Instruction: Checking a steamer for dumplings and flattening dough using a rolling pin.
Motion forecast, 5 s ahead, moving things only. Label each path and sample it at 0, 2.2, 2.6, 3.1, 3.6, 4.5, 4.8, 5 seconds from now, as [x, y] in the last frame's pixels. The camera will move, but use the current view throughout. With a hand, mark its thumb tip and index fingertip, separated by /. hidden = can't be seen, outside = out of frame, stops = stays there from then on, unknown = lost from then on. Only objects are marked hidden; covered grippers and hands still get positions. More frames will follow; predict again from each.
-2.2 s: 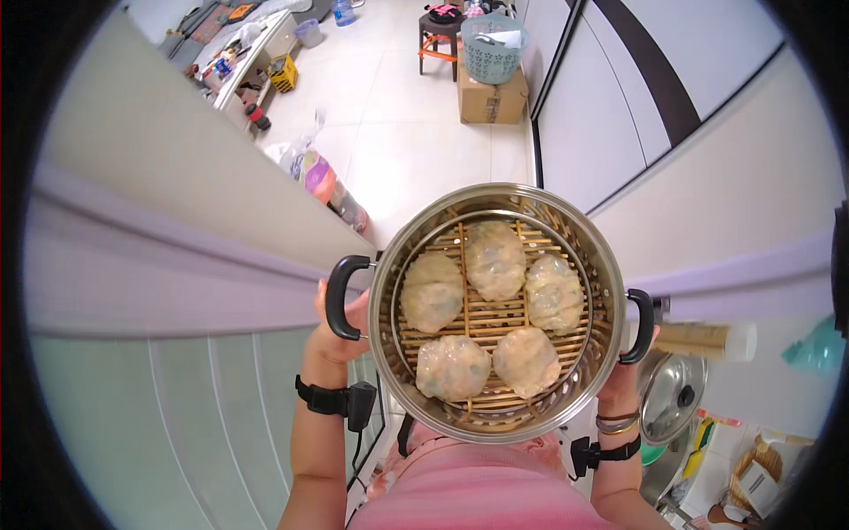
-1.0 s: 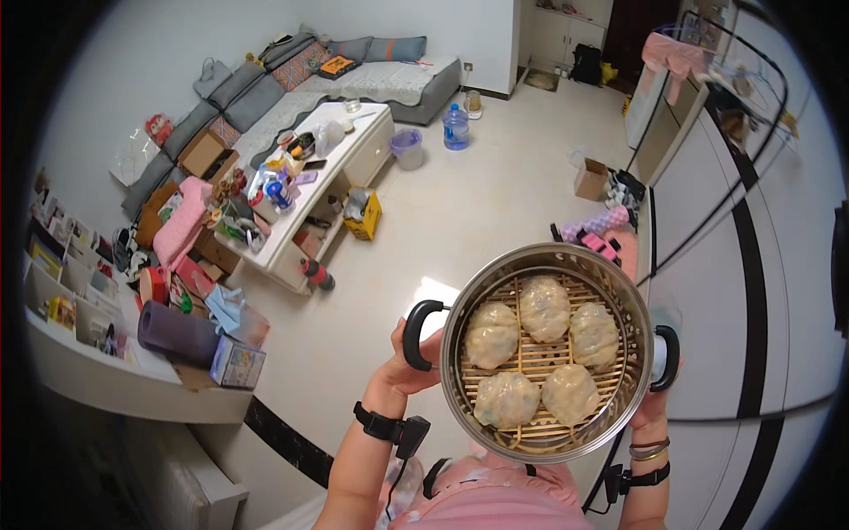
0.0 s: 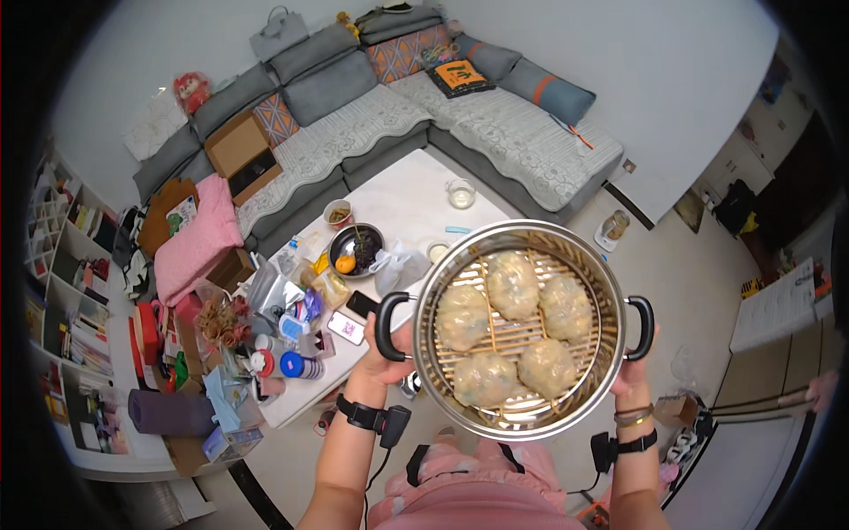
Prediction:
steel steamer with dumplings: [519, 330] [410, 181] [429, 207] [407, 185] [411, 183] [402, 167] stops
left hand: [365, 310]/[438, 307] [376, 232]/[392, 229] unknown
right hand: [659, 326]/[593, 320] [459, 129]/[441, 158] [453, 133]/[436, 163] [454, 133]/[437, 163] [455, 133]/[439, 166] [441, 123]/[439, 136] [479, 113]/[475, 121] [527, 124]/[520, 131]

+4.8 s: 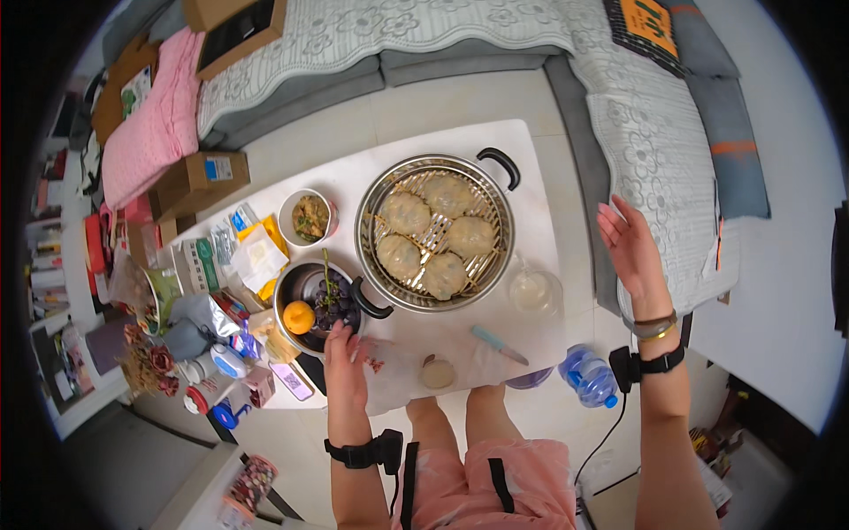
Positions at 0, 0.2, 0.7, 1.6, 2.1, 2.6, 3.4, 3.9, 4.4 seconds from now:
left hand: [339, 331]/[342, 320] [310, 337]/[316, 329] [384, 395]/[404, 393] outside outside outside outside outside outside
right hand: [628, 205]/[610, 197] [669, 306]/[654, 287] [569, 528]/[571, 512] outside outside outside outside [194, 515]/[191, 510] [186, 517]/[185, 512]

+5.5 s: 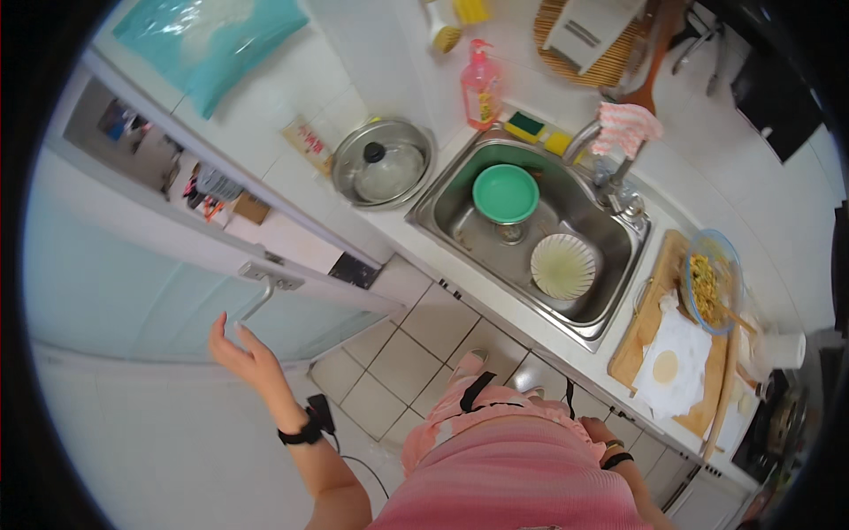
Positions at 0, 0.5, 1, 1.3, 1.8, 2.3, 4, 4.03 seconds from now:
wooden rolling pin: [726, 388] [726, 388] [726, 388] [729, 325] [733, 341] stops
crumpled white tissue: [669, 302] [669, 302] [669, 302] [669, 302] [669, 302] hidden [696, 356] [693, 353]
frosted glass door: [186, 291] [482, 351] stops
left hand: [237, 333]/[219, 323] [245, 248]/[227, 258] [320, 226]/[298, 214] [581, 341]/[595, 323] [644, 359]/[656, 342] [636, 305]/[641, 291] [667, 361]/[673, 352] [665, 360]/[670, 351]
right hand: [576, 427]/[576, 426] [556, 446]/[552, 452] [671, 438]/[678, 437] [719, 388]/[726, 382] [678, 373]/[681, 359] [693, 388]/[696, 376] [692, 400]/[694, 390] [692, 399]/[695, 390]

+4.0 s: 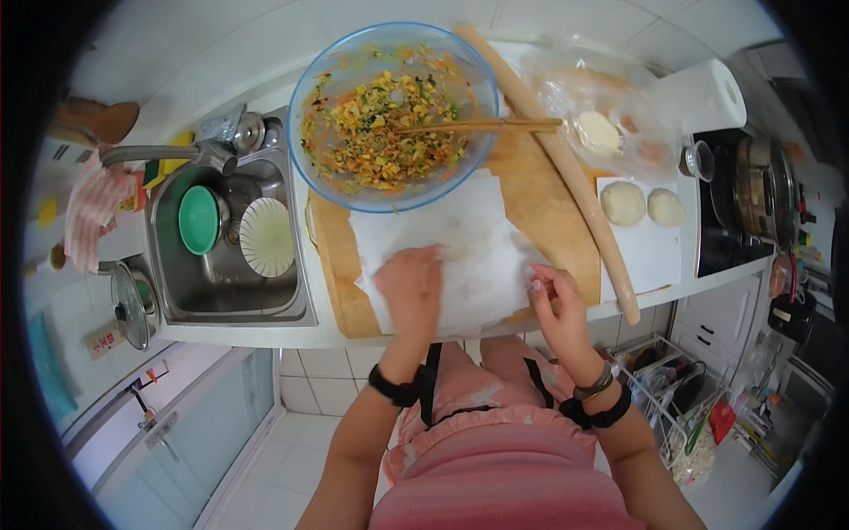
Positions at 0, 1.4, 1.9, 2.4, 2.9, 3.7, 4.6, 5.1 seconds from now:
wooden rolling pin: [561, 158] [561, 158] [561, 158] [561, 158] [561, 158] [559, 155] [663, 180] [558, 216]
crumpled white tissue: [451, 250] [379, 265] [376, 269] [353, 301] [318, 290] hidden hidden hidden
left hand: [434, 264]/[431, 251] [383, 283]/[384, 271] [378, 285]/[384, 275] [363, 307]/[385, 286] [343, 275]/[346, 259] [325, 212]/[310, 188] [412, 329]/[416, 309] [500, 304]/[497, 270]
right hand: [538, 284]/[535, 267] [472, 268]/[470, 254] [462, 274]/[462, 265] [384, 294]/[383, 280] [351, 298]/[333, 277] [585, 221]/[597, 200] [642, 294]/[653, 266] [612, 344]/[626, 306]

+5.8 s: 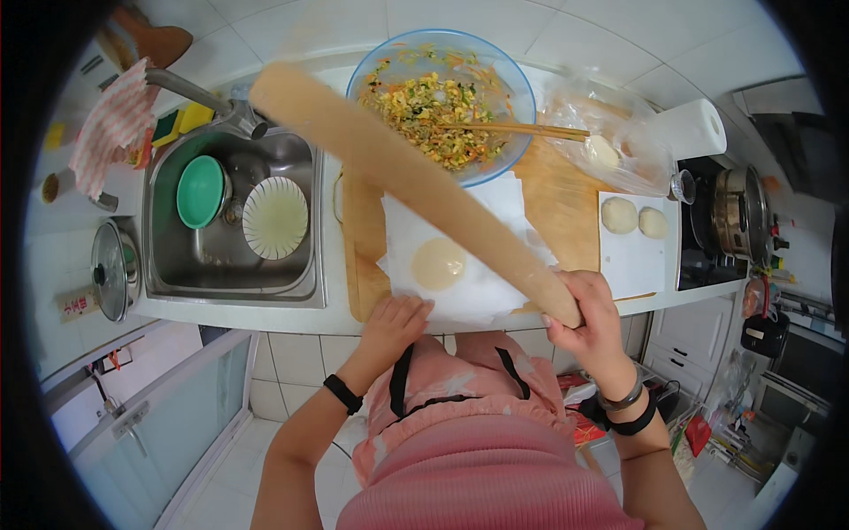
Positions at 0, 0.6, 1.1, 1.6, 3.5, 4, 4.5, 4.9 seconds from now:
wooden rolling pin: [444, 205] [422, 269] [427, 273] [435, 257] [432, 273] [429, 242] [431, 257] [433, 289]
left hand: [421, 325]/[429, 305] [404, 330]/[416, 312] [370, 261]/[361, 252] [358, 239]/[353, 228] [363, 273]/[350, 240] [363, 204]/[345, 172] [364, 240]/[350, 207] [372, 314]/[349, 284]
right hand: [547, 317]/[559, 272] [466, 298]/[460, 264] [456, 295]/[455, 263] [503, 253]/[514, 219] [514, 280]/[522, 248] [525, 209]/[533, 175] [526, 243]/[535, 209] [512, 312]/[521, 278]

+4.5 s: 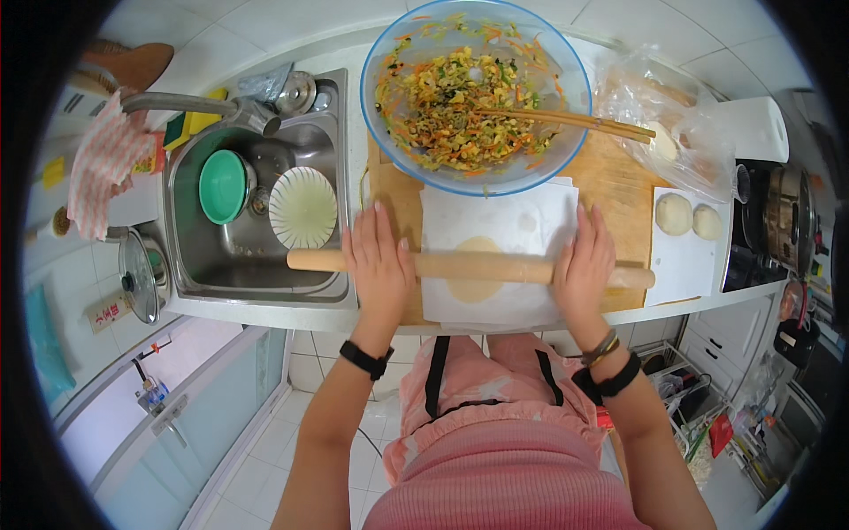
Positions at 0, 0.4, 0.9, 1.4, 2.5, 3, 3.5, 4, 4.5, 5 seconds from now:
wooden rolling pin: [471, 268] [471, 303] [472, 256] [468, 281] [471, 256] [474, 239] [481, 214] [478, 294] [474, 303] [461, 290]
white parchment paper sheets: [497, 253] [497, 253] [497, 253] [497, 253] [497, 253] [497, 253] [503, 258] [501, 250] [488, 257] [472, 260]
flat dough disc: [475, 269] [475, 269] [475, 269] [475, 269] [475, 269] [475, 269] [479, 265] [473, 257] [469, 268] [456, 299]
left hand: [399, 241]/[381, 207] [408, 316]/[384, 285] [401, 216]/[378, 177] [407, 275]/[386, 237] [406, 230]/[386, 191] [412, 220]/[391, 186] [449, 280]/[445, 247] [438, 252]/[421, 256] [430, 281]/[434, 280] [431, 305]/[435, 307]
right hand: [574, 245]/[587, 209] [554, 317]/[566, 281] [575, 225]/[591, 189] [558, 285]/[573, 249] [574, 241]/[591, 205] [533, 249]/[545, 209] [511, 233]/[520, 206] [540, 316]/[548, 282] [550, 347]/[565, 315] [524, 351]/[543, 324]

